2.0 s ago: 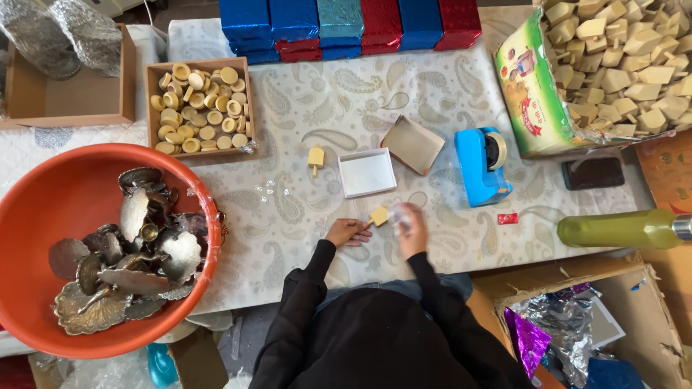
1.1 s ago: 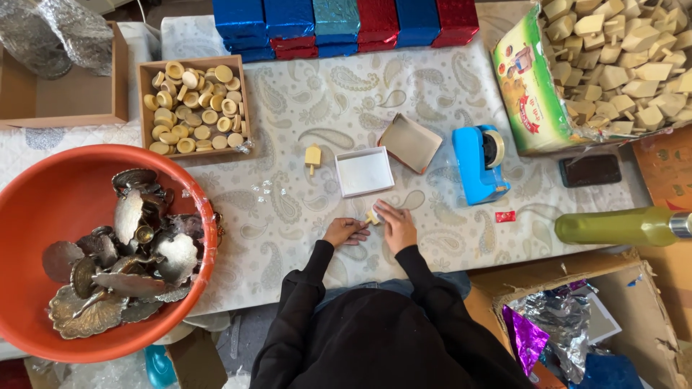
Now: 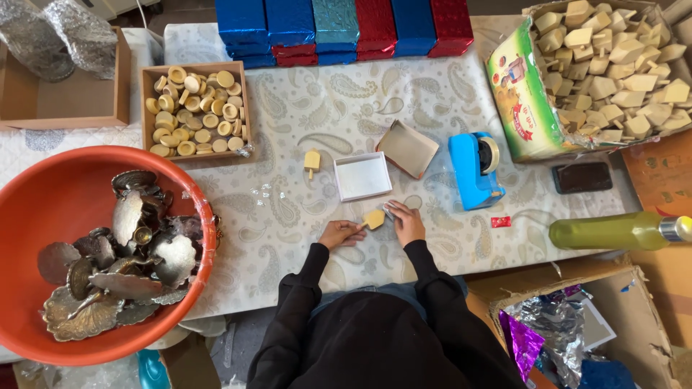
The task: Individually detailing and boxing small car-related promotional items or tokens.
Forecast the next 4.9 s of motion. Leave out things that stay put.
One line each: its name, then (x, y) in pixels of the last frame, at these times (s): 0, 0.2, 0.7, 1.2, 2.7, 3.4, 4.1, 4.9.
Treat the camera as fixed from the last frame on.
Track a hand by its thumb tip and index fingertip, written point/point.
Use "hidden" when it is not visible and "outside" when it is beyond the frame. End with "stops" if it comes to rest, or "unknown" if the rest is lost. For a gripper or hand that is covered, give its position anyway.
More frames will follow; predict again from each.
small crumpled white cloth: (388, 212) (389, 209) (381, 206) (365, 216) (370, 220) (368, 218) stops
right hand: (397, 220)/(384, 205) (399, 219)/(391, 198) (387, 214)/(377, 197) (375, 233)/(360, 216) (380, 236)/(365, 219) (375, 235)/(363, 219) (377, 229)/(364, 211) (377, 230)/(363, 213)

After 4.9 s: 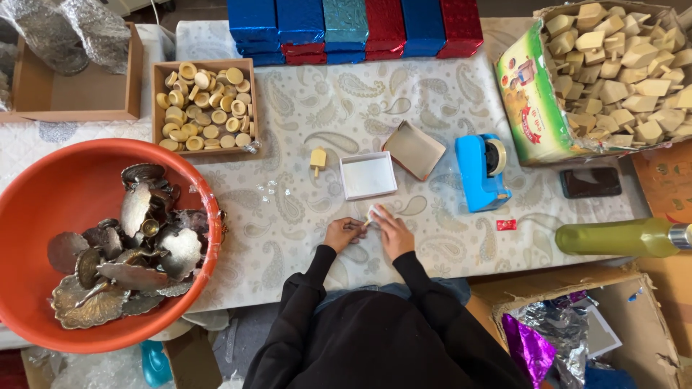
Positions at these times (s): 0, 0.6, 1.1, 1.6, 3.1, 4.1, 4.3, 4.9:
wooden spinning top: (369, 223) (368, 217) (374, 215) (374, 218) (372, 217) (370, 220) (374, 219) (366, 184)
small crumpled white cloth: (374, 213) (374, 212) (390, 213) (390, 215) (380, 208) (397, 215) stops
left hand: (363, 228)/(363, 225) (361, 225)/(364, 221) (361, 224)/(364, 223) (361, 225)/(364, 225) (360, 223)/(363, 222) (351, 220)/(348, 217) (370, 226)/(376, 213) (365, 200)/(375, 181)
right hand: (383, 230)/(370, 212) (386, 226)/(377, 206) (394, 222)/(388, 205) (394, 223)/(388, 205) (386, 219)/(376, 200) (400, 218)/(393, 202) (401, 214)/(399, 200) (402, 212)/(399, 198)

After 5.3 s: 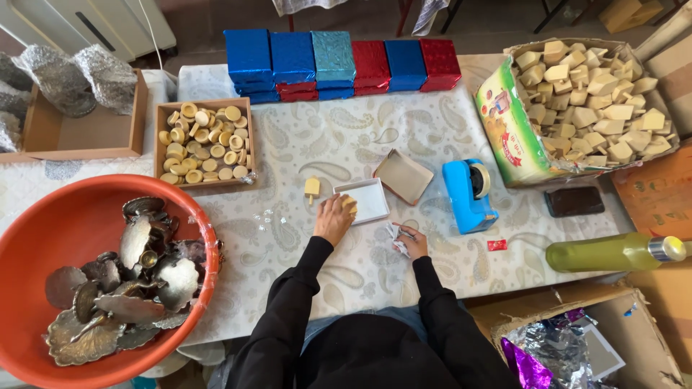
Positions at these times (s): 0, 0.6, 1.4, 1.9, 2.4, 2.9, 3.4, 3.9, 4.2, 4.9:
wooden spinning top: (311, 187) (311, 187) (311, 187) (313, 187) (316, 224) (375, 246) (373, 245) (375, 239) stops
small crumpled white cloth: (398, 239) (397, 239) (399, 240) (398, 240) (397, 240) (399, 240) (381, 240) (386, 232) (394, 230) (388, 231)
left hand: (353, 218)/(352, 201) (349, 224)/(348, 208) (356, 222)/(354, 203) (312, 204)/(304, 199) (306, 240)/(309, 240) (359, 253)/(361, 254) (362, 250)/(362, 255) (363, 244)/(366, 249) stops
right hand: (397, 237)/(395, 225) (398, 238)/(394, 225) (399, 238)/(396, 226) (398, 238)/(395, 226) (399, 239)/(396, 226) (401, 239)/(398, 227) (388, 257)/(377, 241) (396, 249)/(387, 231) (398, 244)/(390, 225) (393, 243)/(384, 222)

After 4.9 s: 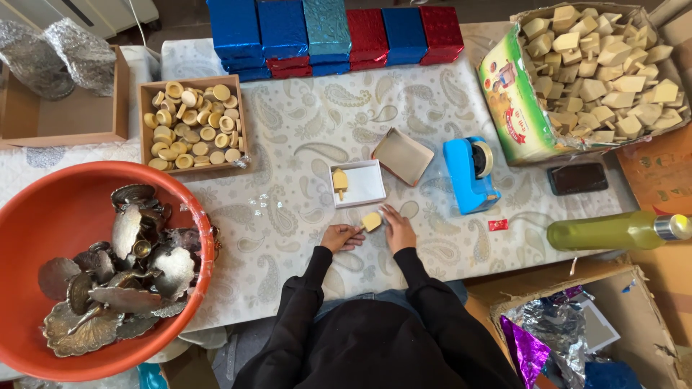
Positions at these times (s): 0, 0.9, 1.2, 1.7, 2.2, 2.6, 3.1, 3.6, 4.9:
small crumpled white cloth: (383, 214) (384, 216) (367, 222) (387, 215) (369, 220) (385, 216) (386, 214) (366, 219) (380, 209)
right hand: (388, 226)/(379, 205) (390, 226)/(381, 208) (382, 238)/(368, 218) (393, 226)/(384, 207) (380, 239)/(366, 221) (392, 226)/(381, 207) (393, 226)/(384, 208) (379, 238)/(363, 219) (384, 227)/(376, 208)

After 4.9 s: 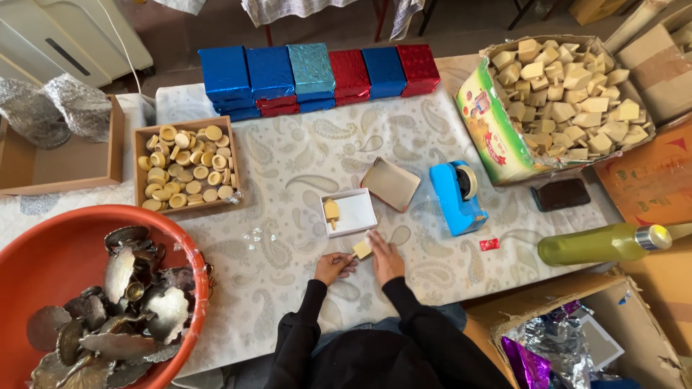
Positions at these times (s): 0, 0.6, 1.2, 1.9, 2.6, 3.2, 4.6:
small crumpled white cloth: (371, 237) (379, 241) (378, 242) (377, 241) (376, 240) (373, 240) (356, 248)
right hand: (375, 254)/(366, 236) (383, 253)/(375, 235) (388, 256)/(376, 238) (387, 254)/(374, 238) (383, 251)/(371, 237) (381, 252)/(372, 237) (368, 265)/(352, 249)

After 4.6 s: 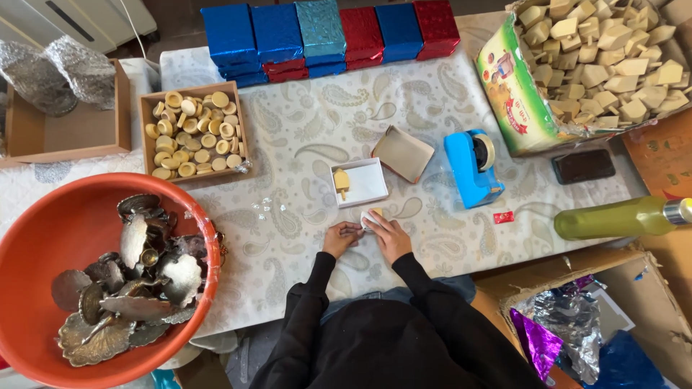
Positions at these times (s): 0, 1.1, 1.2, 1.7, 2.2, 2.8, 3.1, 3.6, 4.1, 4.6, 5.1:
wooden spinning top: (374, 215) (370, 221) (371, 221) (371, 226) (370, 226) (369, 230) (373, 226) (374, 227) (374, 227) hidden hidden
small crumpled white cloth: (368, 218) (383, 209) (384, 209) (377, 218) (376, 217) (370, 223) (385, 215) (388, 217) hidden hidden hidden
left hand: (360, 233)/(361, 228) (360, 232)/(363, 230) (360, 231)/(362, 230) (364, 236)/(364, 231) (363, 234)/(364, 229) (362, 231)/(366, 230) (362, 233)/(365, 233) (265, 211)/(290, 187) (245, 182)/(290, 144) (263, 177)/(309, 149) (297, 168)/(348, 153)
right hand: (380, 236)/(364, 219) (391, 223)/(384, 207) (393, 223)/(386, 208) (387, 237)/(372, 219) (384, 237)/(373, 217) (387, 236)/(374, 216) (393, 227)/(386, 211) (394, 226)/(388, 212) (343, 226)/(315, 211) (339, 218)/(324, 203) (350, 215)/(322, 195)

